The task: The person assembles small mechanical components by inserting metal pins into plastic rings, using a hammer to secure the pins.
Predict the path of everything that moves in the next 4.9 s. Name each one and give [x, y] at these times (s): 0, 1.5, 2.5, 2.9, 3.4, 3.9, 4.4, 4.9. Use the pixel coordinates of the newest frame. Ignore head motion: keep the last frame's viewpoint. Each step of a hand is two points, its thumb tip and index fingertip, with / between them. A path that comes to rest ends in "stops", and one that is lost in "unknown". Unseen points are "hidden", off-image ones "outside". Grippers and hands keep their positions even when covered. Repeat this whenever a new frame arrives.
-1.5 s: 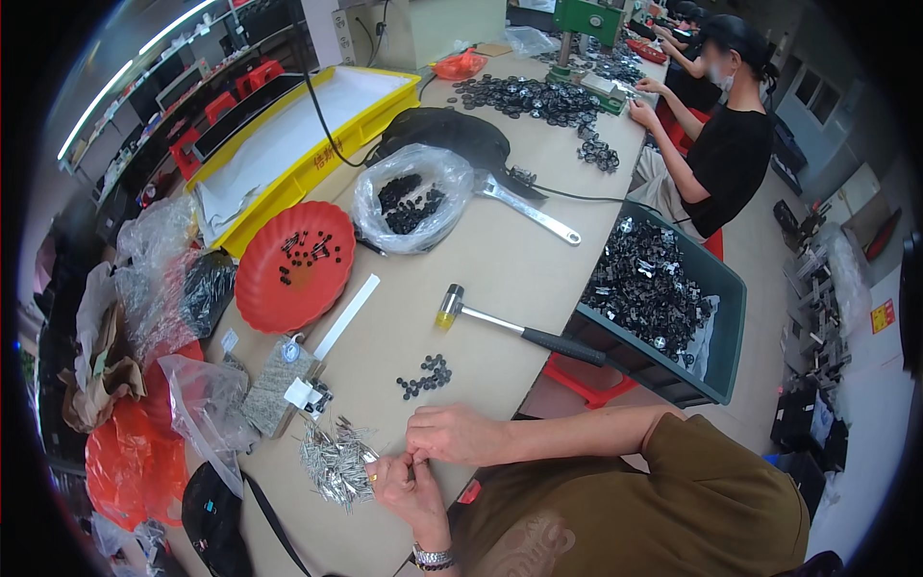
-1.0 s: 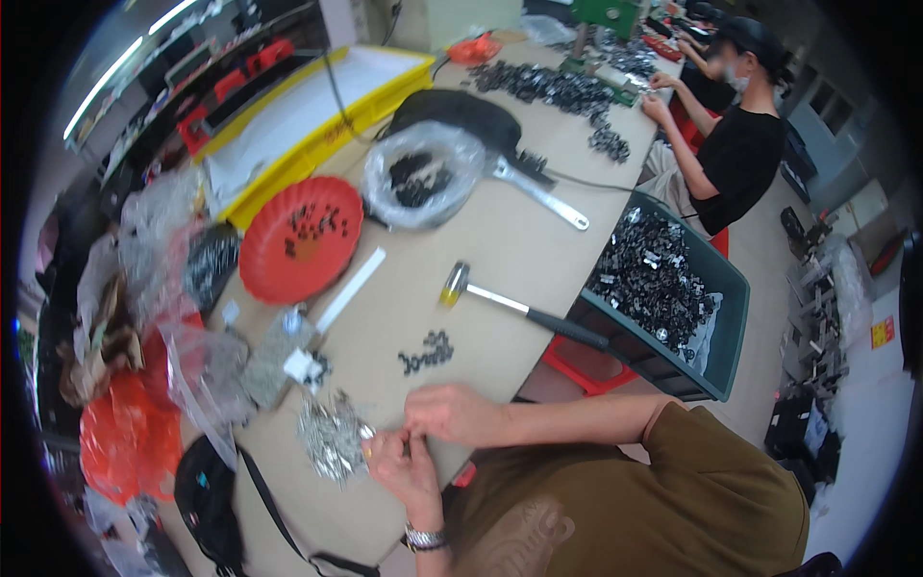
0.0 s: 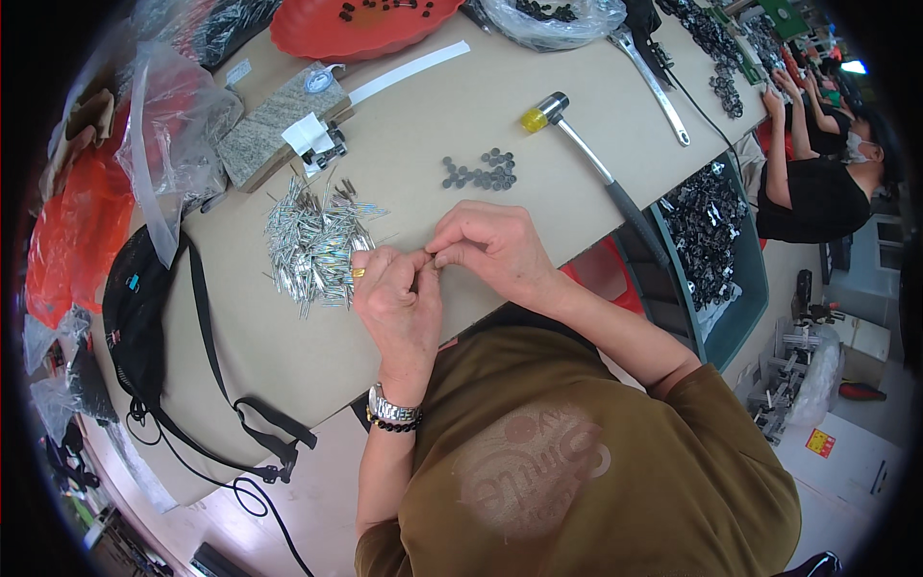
hammer with yellow tip and black grip: [604, 176] [535, 247] [598, 164] [604, 170] stops
metal pin with black plastic rings: [433, 255] hidden [376, 27] hidden hidden hidden hidden hidden
left hand: [428, 261]/[422, 263] [422, 263]/[414, 262] [359, 41]/[338, 32] [414, 209]/[416, 153] [382, 283]/[384, 242] [384, 242]/[379, 239] [355, 255]/[353, 250] [371, 280]/[372, 277]
right hand: [439, 257]/[439, 247] [522, 250]/[497, 234] [587, 162]/[584, 146] [487, 210]/[488, 147] [457, 251]/[433, 181] [506, 216]/[495, 181] [472, 237]/[447, 216] [467, 295]/[445, 232]

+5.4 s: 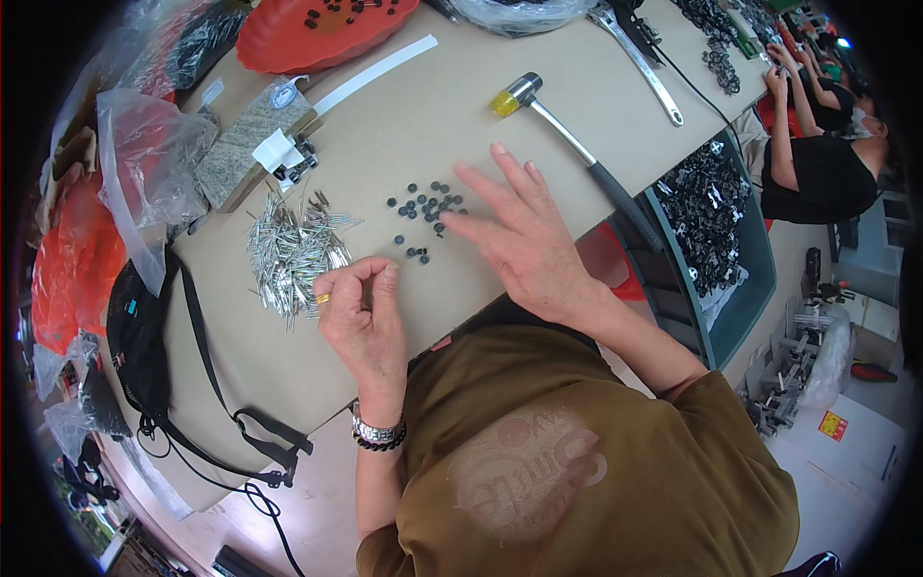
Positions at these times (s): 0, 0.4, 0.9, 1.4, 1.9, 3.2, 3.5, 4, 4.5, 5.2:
hammer with yellow tip and black grip: [588, 159] [588, 159] [588, 159] [588, 159] [588, 159] [588, 159] [588, 159] [580, 147] [516, 238] [558, 177]
metal pin with black plastic rings: hidden hidden [410, 254] [413, 253] hidden [392, 263] [395, 259] stops
left hand: [383, 266]/[376, 267] [385, 272]/[380, 271] [397, 253]/[396, 249] [402, 255]/[400, 249] [379, 276]/[389, 260] [396, 269]/[393, 267] [396, 265]/[396, 264] [400, 264]/[395, 262] [399, 265]/[392, 268] [394, 257]/[386, 255]
right hand: [481, 249]/[450, 218] [473, 251]/[426, 239] [511, 212]/[476, 188] [511, 217]/[486, 190] [442, 251]/[438, 239] [408, 262]/[416, 264] [413, 261]/[410, 256] [561, 141]/[568, 125] [491, 249]/[470, 231] [535, 179]/[533, 163]

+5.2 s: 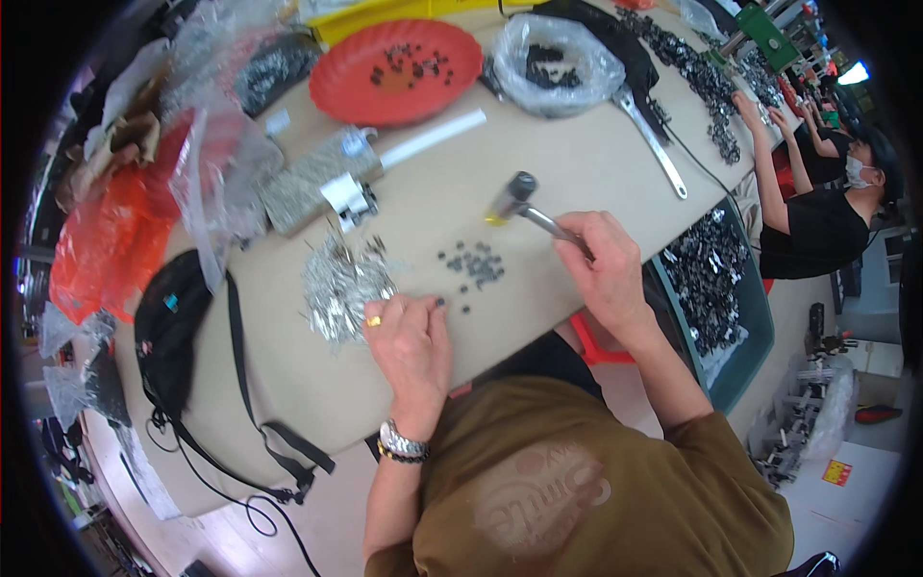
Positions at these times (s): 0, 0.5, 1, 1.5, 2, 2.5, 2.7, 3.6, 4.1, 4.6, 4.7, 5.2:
hammer with yellow tip and black grip: [580, 245] [593, 224] [600, 229] stops
left hand: [435, 303]/[430, 301] [372, 110]/[344, 94] [386, 336]/[379, 333] [383, 335]/[380, 333] [384, 322]/[388, 318] [438, 306]/[436, 303] [442, 304]/[440, 301] [439, 304]/[436, 302] [435, 304]/[432, 304] [434, 312]/[446, 297] [434, 313]/[448, 298] [432, 320]/[433, 316]
right hand: [562, 246]/[561, 233] [573, 224]/[571, 209] [777, 539]/[708, 546] [743, 514]/[678, 523] [507, 330]/[464, 303] [542, 286]/[522, 253] [549, 283]/[533, 252] [548, 280]/[532, 258] [543, 283]/[528, 263] [513, 282]/[503, 273] [492, 279]/[486, 275] [465, 265]/[464, 263]

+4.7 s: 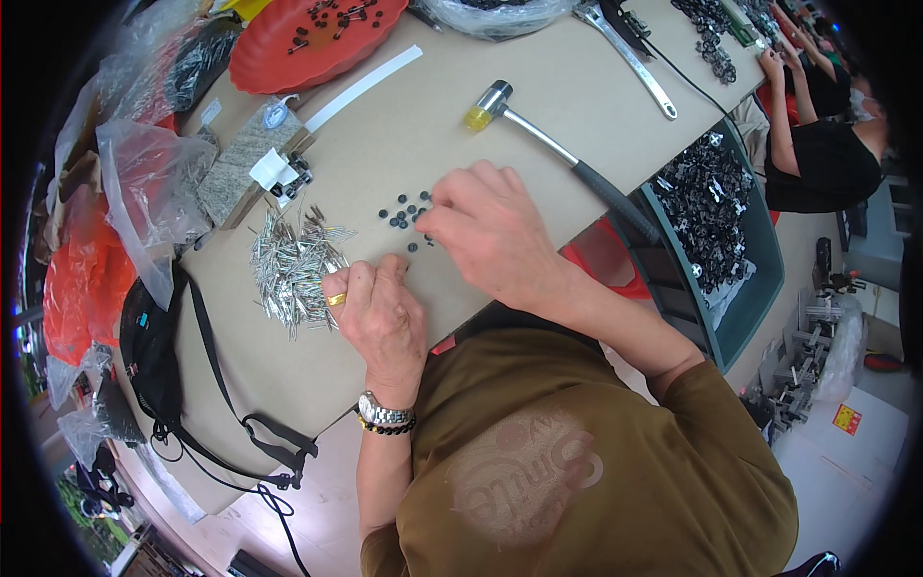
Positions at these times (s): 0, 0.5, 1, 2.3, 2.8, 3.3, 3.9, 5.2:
hammer with yellow tip and black grip: [571, 159] [571, 159] [571, 159] [568, 150] [506, 253] [495, 259] [570, 166] [565, 167]
metal pin with black plastic rings: [405, 265] [392, 281] [393, 284] [395, 275] hidden hidden [352, 162] hidden
left hand: [389, 277]/[399, 259] [388, 284]/[387, 281] [396, 286]/[389, 281] [391, 283]/[386, 285] [395, 281]/[378, 299] [396, 282]/[383, 287] [361, 171]/[346, 168] [356, 272]/[352, 272]
right hand: [443, 232]/[434, 228] [416, 219]/[414, 217] [402, 281]/[407, 278] [549, 148]/[547, 127] [482, 265]/[459, 255] [478, 268]/[451, 257] [553, 160]/[551, 145] [431, 240]/[406, 219]

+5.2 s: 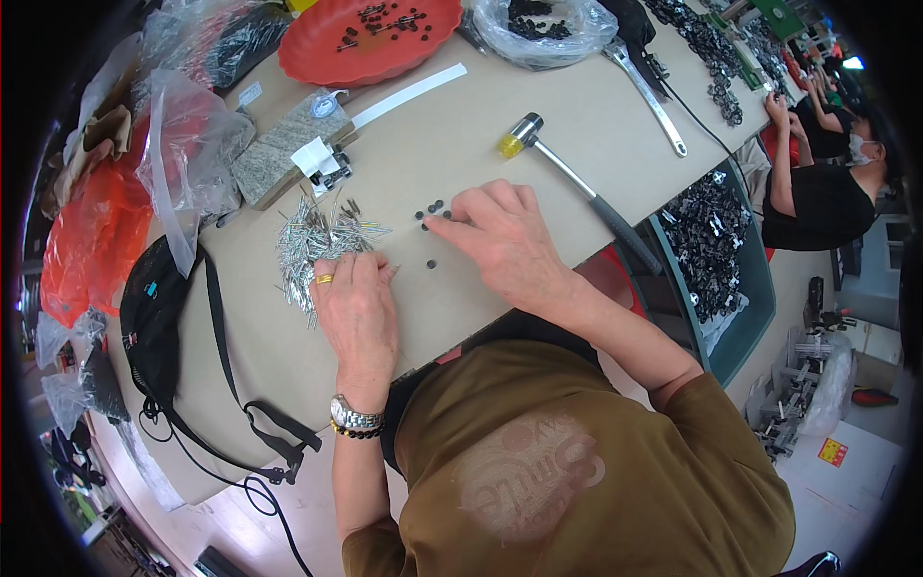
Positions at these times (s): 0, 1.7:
left hand: [383, 269]/[380, 268] [416, 262]/[412, 262]
right hand: [462, 245]/[440, 223] [499, 247]/[495, 240]

